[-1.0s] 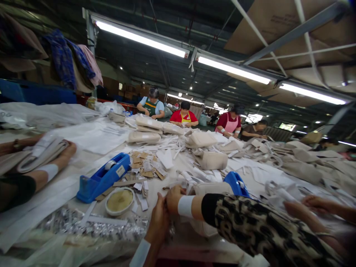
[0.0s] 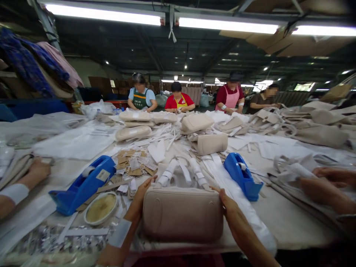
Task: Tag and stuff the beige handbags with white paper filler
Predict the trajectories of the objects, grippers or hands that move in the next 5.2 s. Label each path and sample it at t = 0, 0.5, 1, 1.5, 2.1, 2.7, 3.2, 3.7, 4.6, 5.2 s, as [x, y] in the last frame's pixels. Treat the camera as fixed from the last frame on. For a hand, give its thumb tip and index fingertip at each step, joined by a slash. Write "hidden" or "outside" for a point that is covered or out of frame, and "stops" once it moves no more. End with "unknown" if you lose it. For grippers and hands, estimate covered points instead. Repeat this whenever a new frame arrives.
left hand: [157, 179]/[158, 177] [161, 196]/[154, 186] [162, 199]/[154, 189] [161, 197]/[153, 193] [161, 197]/[154, 194] [158, 202]/[152, 194] [158, 201]/[152, 195] [157, 197]/[154, 190] [164, 192]/[157, 190] [165, 182]/[160, 176]
right hand: [223, 188]/[210, 186] [216, 189]/[211, 190] [210, 188]/[208, 191] [206, 189]/[205, 191] [212, 187]/[210, 191] [216, 207]/[213, 193] [213, 201]/[211, 190] [207, 197]/[211, 183] [202, 191]/[202, 189] [176, 193]/[170, 194]

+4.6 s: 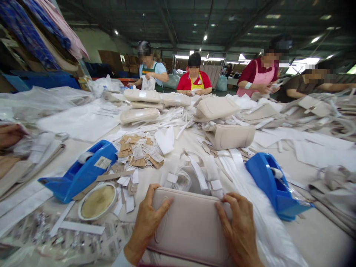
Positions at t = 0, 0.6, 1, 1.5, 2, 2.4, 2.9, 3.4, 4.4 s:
beige handbag with wrapped handles: [190, 222] [188, 225] [186, 224] [189, 217] [190, 217] [196, 221] [198, 223] [197, 224] [193, 211]
left hand: [170, 197]/[161, 191] [172, 184]/[166, 175] [169, 173]/[166, 167] [189, 164]/[197, 165] [179, 147]/[183, 141] [199, 165]/[204, 168] [196, 171]/[205, 165] [197, 167]/[204, 165] [192, 162]/[200, 160]
right hand: [221, 205]/[221, 201] [185, 203]/[177, 201] [184, 201]/[177, 202] [184, 200]/[179, 204] [184, 201]/[179, 204] [191, 202]/[184, 207] [210, 182]/[213, 169] [216, 181]/[223, 173] [185, 197]/[185, 191]

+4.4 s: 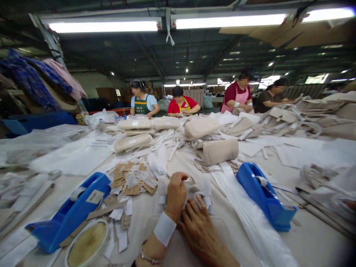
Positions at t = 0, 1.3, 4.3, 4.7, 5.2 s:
beige handbag with wrapped handles: [188, 237] [189, 256] [187, 224] [197, 239] [197, 239]
brown hang tag with string: hidden hidden [159, 158] [206, 172] [204, 181]
left hand: [183, 183]/[189, 180] [181, 187]/[188, 181] [184, 174]/[184, 173] [191, 172]/[191, 170] [201, 178]/[198, 182]
right hand: [179, 222]/[179, 216] [182, 224]/[182, 221] [161, 144]/[165, 147] [211, 158]/[211, 164] [210, 163]/[209, 165]

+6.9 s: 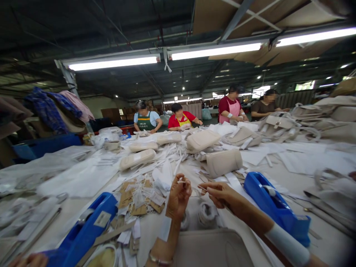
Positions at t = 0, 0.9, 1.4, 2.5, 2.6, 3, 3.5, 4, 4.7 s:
beige handbag with wrapped handles: [209, 248] [212, 251] [209, 247] [208, 226] [210, 224] [209, 241] stops
brown hang tag with string: [202, 191] [201, 169] [197, 188] [201, 179] [202, 178] [199, 175] [192, 181] [193, 185] [193, 185]
left hand: [184, 183]/[182, 176] [190, 194]/[193, 193] [190, 195]/[192, 192] [196, 190]/[198, 190] [196, 189]/[198, 189] [194, 187]/[193, 185] [187, 182]/[180, 175] [186, 183]/[175, 174] [187, 185]/[185, 177]
right hand: [205, 190]/[199, 189] [195, 167]/[198, 170] [192, 188]/[195, 190] [200, 179]/[195, 178] [201, 177]/[193, 175] [199, 173]/[198, 177] [193, 182]/[198, 183] [195, 185]/[195, 187] [195, 188]/[196, 186]

